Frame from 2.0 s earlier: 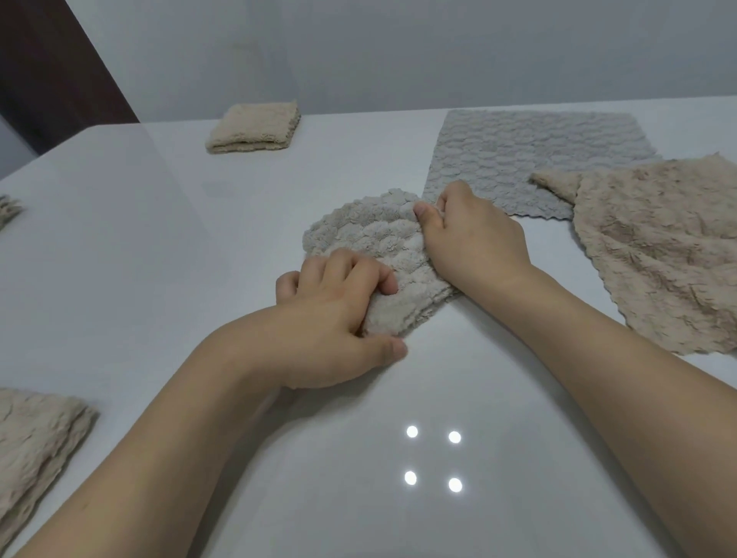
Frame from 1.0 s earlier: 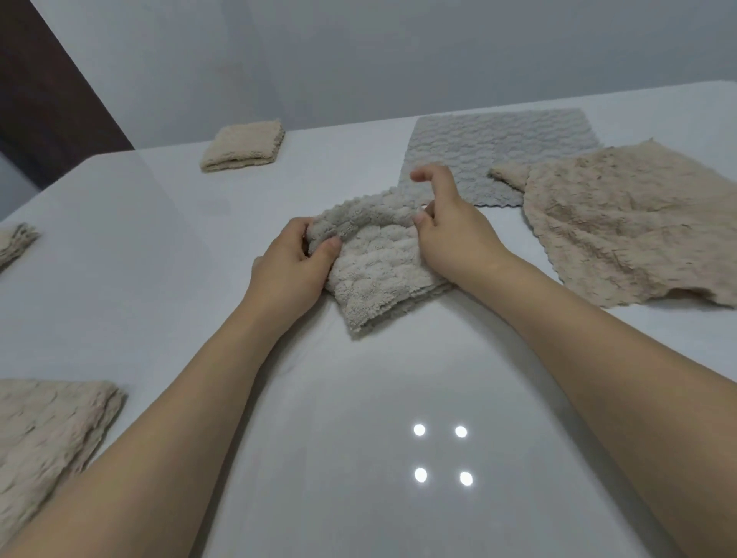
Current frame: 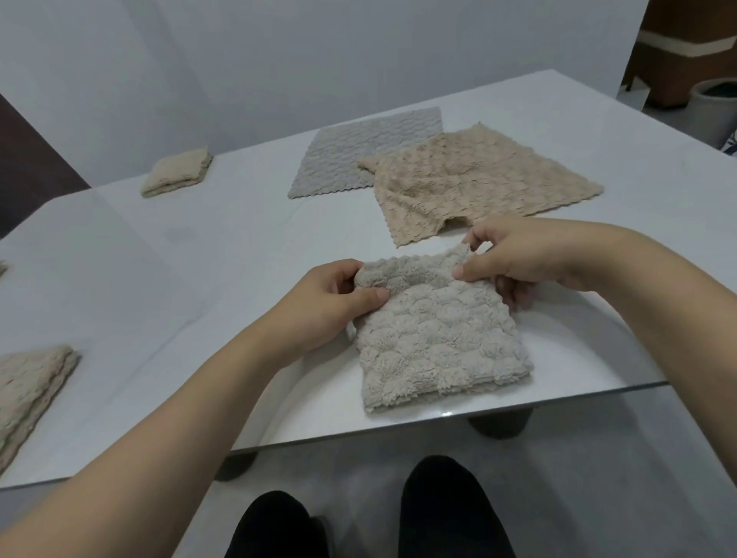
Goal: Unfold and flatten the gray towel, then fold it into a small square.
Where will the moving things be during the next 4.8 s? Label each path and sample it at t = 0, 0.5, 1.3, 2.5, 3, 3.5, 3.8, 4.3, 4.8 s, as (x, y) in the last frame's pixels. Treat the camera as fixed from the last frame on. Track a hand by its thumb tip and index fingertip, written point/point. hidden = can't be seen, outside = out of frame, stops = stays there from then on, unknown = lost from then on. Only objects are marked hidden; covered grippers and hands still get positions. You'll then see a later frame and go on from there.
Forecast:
gray textured towel: (359, 152) (359, 152) (360, 140) (209, 198) (43, 75) (196, 259) (231, 279) (208, 279) (208, 279)
left hand: (382, 294)/(384, 285) (356, 248)/(357, 246) (302, 181)/(309, 183) (131, 151)/(114, 149) outside (133, 183)/(133, 189) (169, 218)/(172, 223) (172, 218)/(199, 211) (204, 220)/(211, 201)
right hand: (454, 277)/(464, 263) (445, 240)/(464, 240) (337, 176)/(343, 173) (271, 106)/(265, 110) (212, 7)/(208, 12) (275, 139)/(283, 142) (307, 180)/(308, 193) (277, 172)/(270, 184) (257, 213)/(270, 211)

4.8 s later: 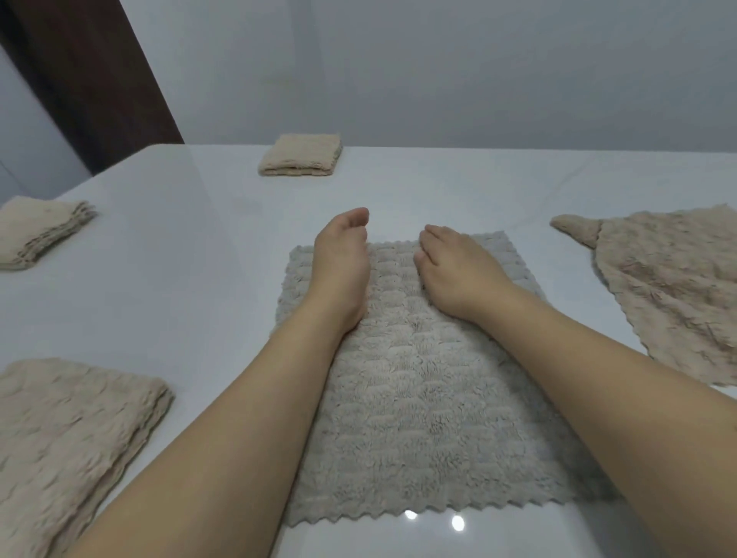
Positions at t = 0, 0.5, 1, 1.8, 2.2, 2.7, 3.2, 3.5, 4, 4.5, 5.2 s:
left hand: (359, 238)/(369, 214) (387, 263)/(380, 236) (330, 263)/(318, 240) (301, 301)/(284, 270) (341, 350)/(328, 304) (355, 415)/(338, 347) (334, 380)/(317, 322) (362, 349)/(345, 303) (388, 343)/(369, 292) (356, 308)/(338, 271) (381, 263)/(370, 234)
right hand: (421, 246)/(426, 243) (423, 254)/(427, 225) (477, 255)/(482, 227) (484, 292)/(491, 257) (462, 350)/(470, 301) (490, 376)/(510, 317) (443, 376)/(457, 317) (406, 330)/(416, 284) (422, 321)/(431, 277) (443, 294)/(451, 259) (419, 259)/(426, 230)

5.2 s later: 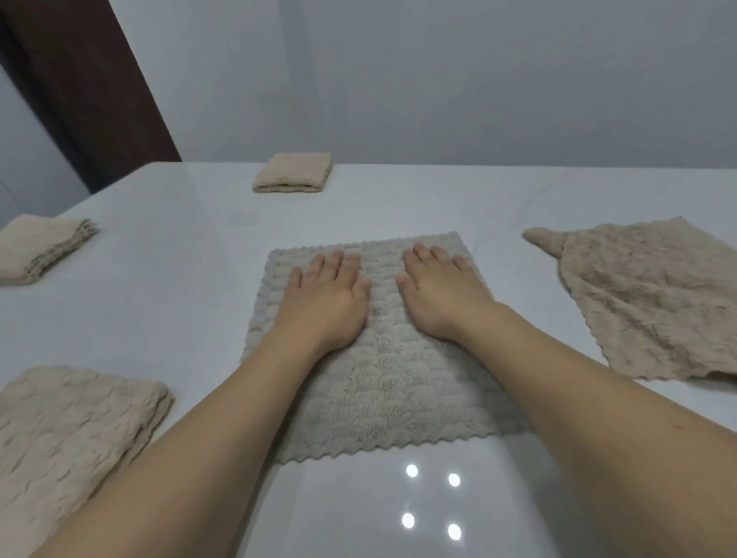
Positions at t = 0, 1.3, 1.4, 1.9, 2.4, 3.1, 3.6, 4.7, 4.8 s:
gray textured towel: (386, 339) (376, 317) (377, 325) (383, 359) (387, 350) (412, 349) (447, 344) (407, 318) (407, 318)
left hand: (365, 274)/(355, 247) (284, 239)/(293, 228) (277, 253)/(284, 242) (272, 407)/(293, 394) (302, 374)/(297, 378) (323, 400)/(328, 361) (300, 278)/(280, 330) (377, 275)/(373, 262) (388, 296)/(377, 276)
right hand: (400, 270)/(407, 243) (450, 222)/(444, 220) (465, 247)/(460, 244) (514, 378)/(501, 373) (506, 397)/(472, 361) (510, 297)/(510, 308) (591, 174)/(586, 221) (459, 222)/(459, 223) (433, 265)/(441, 257)

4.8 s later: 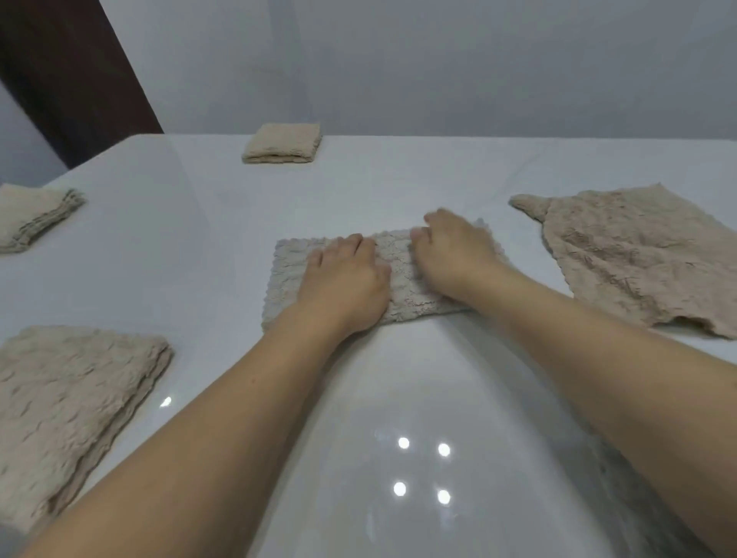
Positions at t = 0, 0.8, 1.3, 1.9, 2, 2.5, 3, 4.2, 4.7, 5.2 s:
gray textured towel: (398, 274) (398, 274) (398, 274) (398, 274) (398, 274) (398, 274) (370, 274) (370, 323) (355, 340) (364, 277)
left hand: (378, 258)/(368, 241) (323, 262)/(302, 235) (328, 247)/(313, 224) (387, 275)/(371, 242) (358, 288)/(341, 252) (315, 293)/(303, 257) (341, 349)/(339, 339) (270, 383)/(286, 377) (293, 385)/(271, 386) (329, 221)/(341, 233)
right hand: (422, 228)/(430, 222) (460, 234)/(471, 206) (447, 238)/(443, 206) (419, 279)/(415, 240) (447, 270)/(449, 235) (496, 259)/(506, 220) (391, 277)/(389, 243) (342, 451)/(392, 415) (396, 409)/(432, 412) (405, 237)/(424, 253)

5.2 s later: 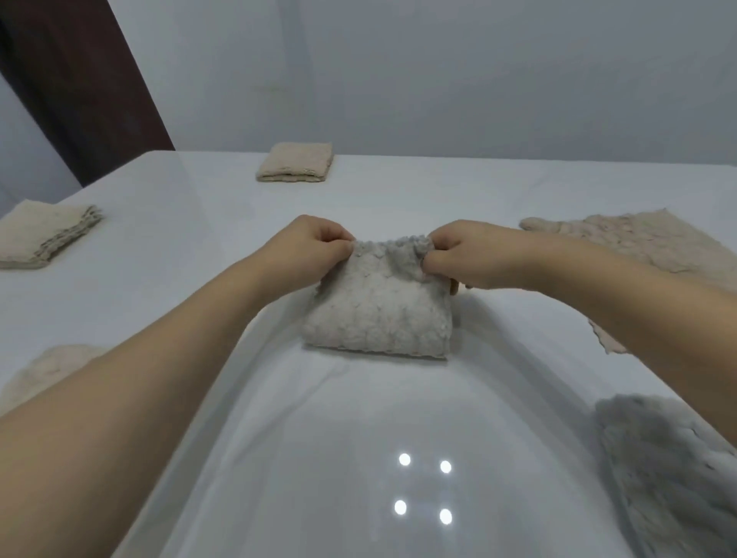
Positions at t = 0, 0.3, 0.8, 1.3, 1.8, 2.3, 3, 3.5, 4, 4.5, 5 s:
gray textured towel: (382, 299) (390, 295) (391, 296) (389, 296) (416, 289) (413, 281) (411, 286) (412, 276) (402, 259) (393, 260) (392, 264)
left hand: (347, 243)/(359, 256) (357, 249)/(361, 258) (349, 251)/(351, 264) (335, 237)/(338, 242) (371, 258)/(361, 287) (381, 258)/(372, 274) (373, 270)/(358, 264) (339, 281)/(349, 273) (407, 299)/(386, 284) (376, 295)/(375, 273) (388, 307)/(385, 286)
right hand: (423, 262)/(442, 277) (407, 240)/(433, 260) (408, 229)/(422, 244) (382, 234)/(416, 265) (415, 238)/(444, 270) (423, 229)/(453, 266) (426, 227)/(451, 265) (431, 232)/(444, 253) (431, 226)/(440, 247) (422, 235)/(439, 250) (417, 241)/(438, 255)

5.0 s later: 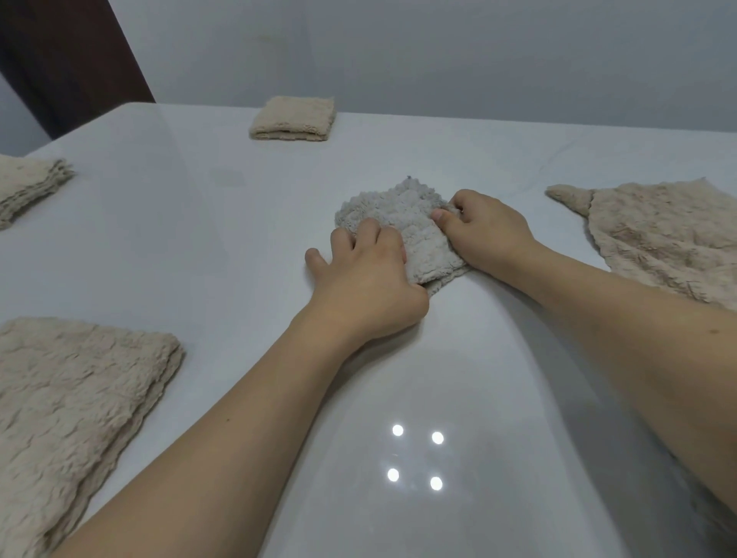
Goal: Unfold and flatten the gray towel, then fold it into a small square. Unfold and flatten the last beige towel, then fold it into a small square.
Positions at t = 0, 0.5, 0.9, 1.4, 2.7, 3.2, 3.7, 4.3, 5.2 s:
gray textured towel: (409, 232) (408, 237) (404, 236) (415, 233) (552, 114) (563, 148) (578, 132) (578, 132) hidden
beige textured towel: (666, 239) (666, 239) (666, 239) (666, 239) (666, 239) (666, 239) (666, 239) (679, 274) (469, 253)
left hand: (405, 281)/(401, 258) (406, 248)/(397, 264) (426, 296)/(401, 267) (391, 223)/(377, 198) (529, 85)/(528, 96) (541, 117)/(516, 128) (539, 111)/(525, 133) (556, 213)/(552, 201) (333, 49)/(328, 63)
right hand: (435, 208)/(458, 224) (438, 205)/(463, 223) (437, 206)/(458, 224) (440, 201)/(458, 221) (586, 92)/(592, 107) (612, 135)/(614, 142) (623, 125)/(626, 139) (606, 154)/(638, 200) (717, 81)/(666, 76)

